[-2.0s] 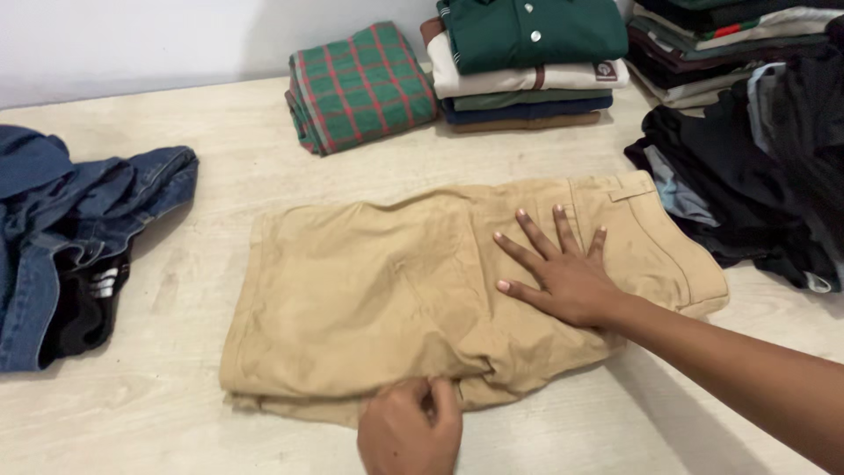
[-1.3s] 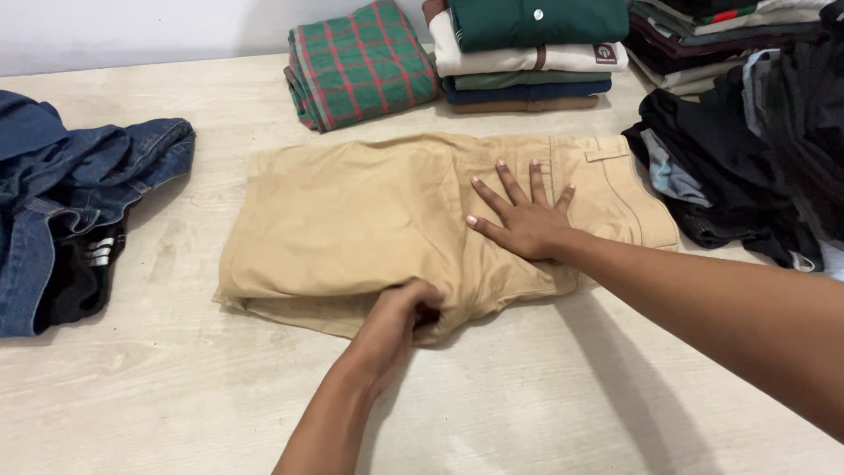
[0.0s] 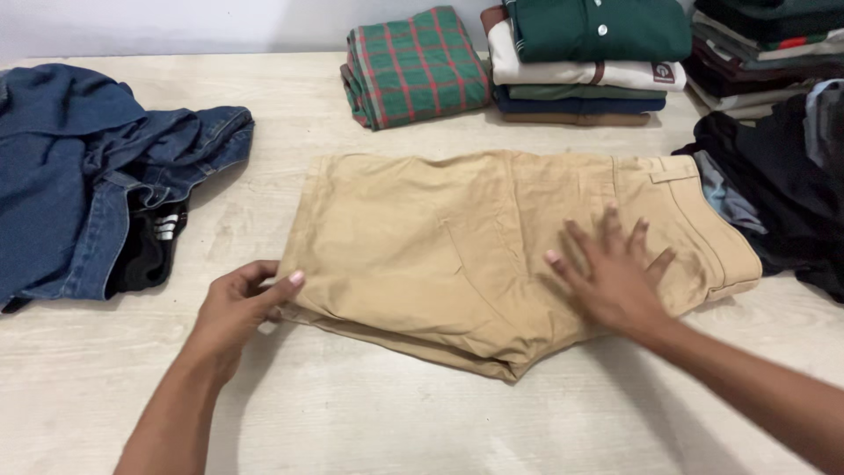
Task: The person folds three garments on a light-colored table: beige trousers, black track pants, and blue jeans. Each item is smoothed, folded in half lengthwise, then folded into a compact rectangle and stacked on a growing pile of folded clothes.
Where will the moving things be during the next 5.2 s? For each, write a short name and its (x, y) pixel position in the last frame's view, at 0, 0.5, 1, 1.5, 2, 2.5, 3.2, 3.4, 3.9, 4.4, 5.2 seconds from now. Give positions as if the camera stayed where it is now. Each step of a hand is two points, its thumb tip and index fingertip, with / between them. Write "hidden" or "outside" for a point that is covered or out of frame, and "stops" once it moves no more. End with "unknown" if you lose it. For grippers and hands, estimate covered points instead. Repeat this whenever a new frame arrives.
beige trousers: (508, 255) (494, 262) (430, 286) (439, 284) (425, 280) (444, 291) (454, 281) (446, 268) (455, 243) (442, 258) (462, 295)
left hand: (300, 274)/(298, 273) (304, 288)/(287, 277) (237, 340)/(253, 345) (274, 218)/(255, 228) (312, 197)/(311, 189) (297, 220)/(275, 232) (328, 232)/(303, 199) (333, 203)/(311, 172) (353, 269)/(296, 239) (404, 321)/(356, 328) (429, 229)/(411, 253)
right hand: (546, 268)/(570, 225) (505, 305)/(545, 269) (431, 351)/(505, 299) (398, 259)/(429, 214) (428, 197)/(442, 187) (521, 189)/(543, 185) (534, 199)/(540, 168) (531, 185)/(537, 159) (509, 273)/(547, 208) (547, 240)/(588, 185) (574, 319)/(558, 329)

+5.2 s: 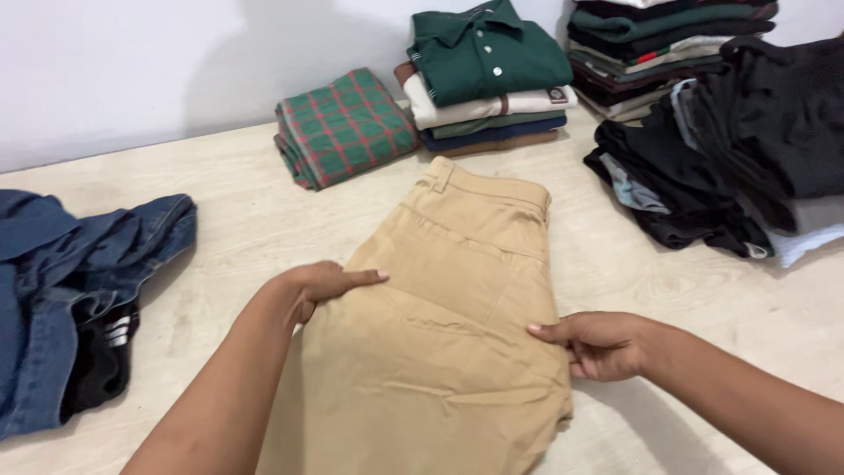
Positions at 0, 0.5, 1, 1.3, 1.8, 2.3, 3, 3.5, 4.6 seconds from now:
beige trousers: (429, 330) (379, 289) (339, 127) (399, 358) (404, 368) (385, 331) (379, 337) (401, 347) (815, 102)
left hand: (384, 275)/(372, 301) (252, 174)/(275, 191) (221, 172)/(224, 143) (331, 473)/(334, 440) (339, 386)/(305, 349) (316, 354)/(261, 338) (316, 359)/(270, 384) (317, 357)/(303, 358) (799, 91)/(728, 59)
right hand: (532, 327)/(522, 339) (480, 129)/(475, 141) (481, 72)/(486, 56) (523, 357)/(529, 342) (461, 340)/(473, 352) (448, 306)/(464, 274) (443, 298)/(471, 277) (447, 317)/(474, 321) outside

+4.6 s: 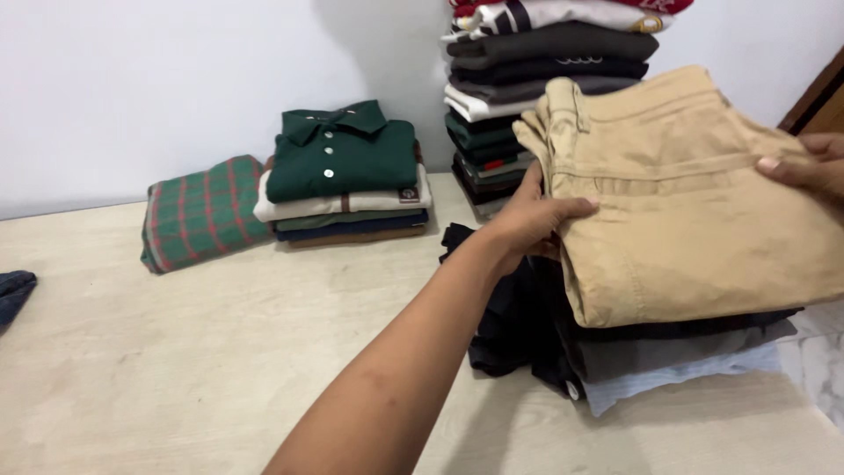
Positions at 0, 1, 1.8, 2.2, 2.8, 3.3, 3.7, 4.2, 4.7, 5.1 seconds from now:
beige trousers: (686, 205) (617, 242) hidden hidden hidden hidden (109, 260) stops
black track shorts with white stripes: outside outside outside outside outside (287, 376) (299, 433) outside outside outside
blue jeans: (13, 293) (13, 293) outside outside outside outside outside outside outside outside
left hand: (595, 206)/(552, 163) (563, 304)/(525, 252) outside outside outside outside outside (25, 343)/(43, 309) (151, 373)/(188, 384) (37, 350)/(78, 350)
right hand: (757, 168)/(757, 168) (581, 205)/(626, 163) (72, 445)/(129, 398) outside (10, 364)/(11, 367) (451, 360)/(457, 354) (386, 372)/(422, 382) (209, 406)/(236, 365) (121, 446)/(154, 429) (258, 390)/(270, 408)

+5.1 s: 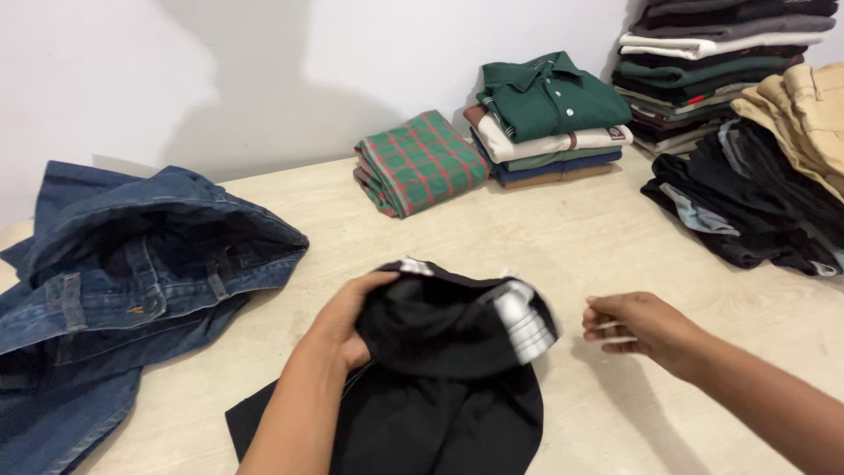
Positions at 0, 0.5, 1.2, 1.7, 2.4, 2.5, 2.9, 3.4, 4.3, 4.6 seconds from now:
black track shorts with white stripes: (429, 376) (424, 383) (436, 382) (475, 364) (474, 355) (481, 355) (474, 354) (489, 351) (433, 296) (407, 351)
left hand: (390, 275)/(406, 279) (577, 336)/(556, 304) (407, 294)/(452, 301) (415, 336)/(444, 326) (417, 273)/(457, 288) (410, 263)/(453, 278) (414, 329)/(421, 314) (430, 299)/(447, 308) (148, 233)/(190, 220) (279, 306)/(264, 296)
right hand: (587, 297)/(582, 315) (494, 286)/(478, 289) (454, 276)/(457, 256) (509, 254)/(486, 276) (507, 322)/(491, 319) (502, 322)/(491, 317) (531, 270)/(497, 282) (545, 252)/(512, 269) (614, 215)/(593, 239) (550, 281)/(544, 294)

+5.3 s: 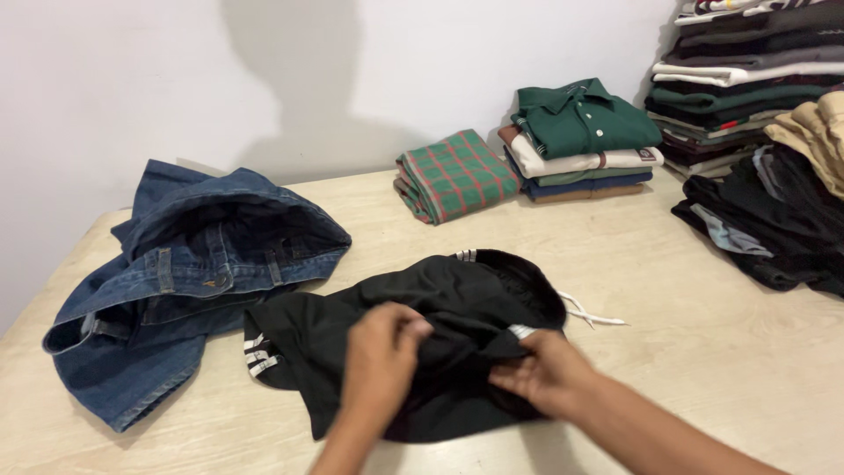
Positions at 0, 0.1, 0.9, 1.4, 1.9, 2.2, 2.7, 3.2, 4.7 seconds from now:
black track shorts with white stripes: (415, 346) (421, 338) (456, 386) (473, 389) (521, 276) (525, 209) (490, 324) (459, 339) (501, 230)
left hand: (425, 325)/(415, 321) (372, 297)/(364, 302) (510, 357)/(521, 350) (568, 430)/(565, 367) (467, 158)/(463, 155) (342, 171)/(359, 162) (425, 359)/(419, 349) (393, 310)/(401, 294) (355, 114)/(377, 116)
right hand: (522, 340)/(501, 342) (562, 318)/(535, 313) (623, 305)/(601, 318) (659, 314)/(635, 308) (685, 194)/(661, 193) (692, 77)/(682, 75) (509, 393)/(467, 365) (551, 353)/(529, 332) (696, 104)/(672, 128)

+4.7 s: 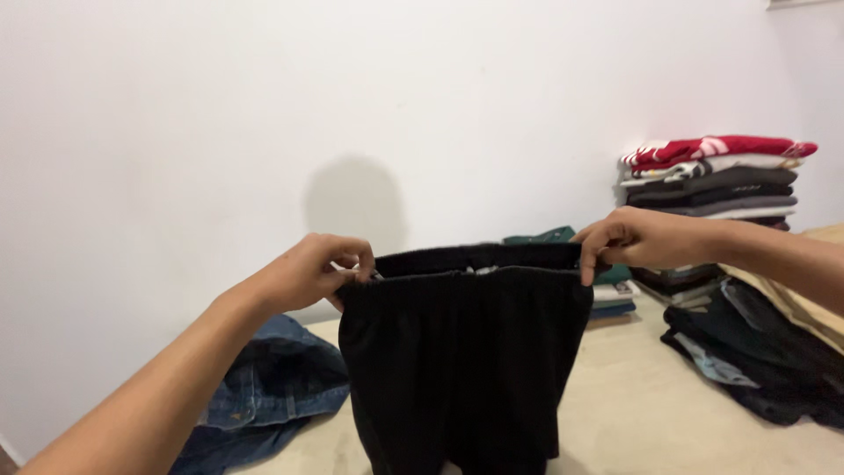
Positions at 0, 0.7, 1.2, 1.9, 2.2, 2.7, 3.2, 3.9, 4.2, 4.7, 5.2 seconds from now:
black track shorts with white stripes: (464, 363) (505, 352) (520, 337) (463, 214) (484, 290) outside outside outside outside outside outside
left hand: (352, 278)/(367, 278) (391, 279)/(386, 264) (382, 254)/(375, 255) (342, 158)/(336, 115) (365, 323)/(377, 298) outside outside (447, 430)/(456, 451) (483, 454)/(480, 408) outside (425, 435)/(406, 398)
right hand: (607, 262)/(594, 279) (628, 221)/(627, 250) (631, 208)/(651, 198) (557, 98)/(566, 88) (611, 246)/(574, 240) outside outside outside outside outside outside/(625, 441)

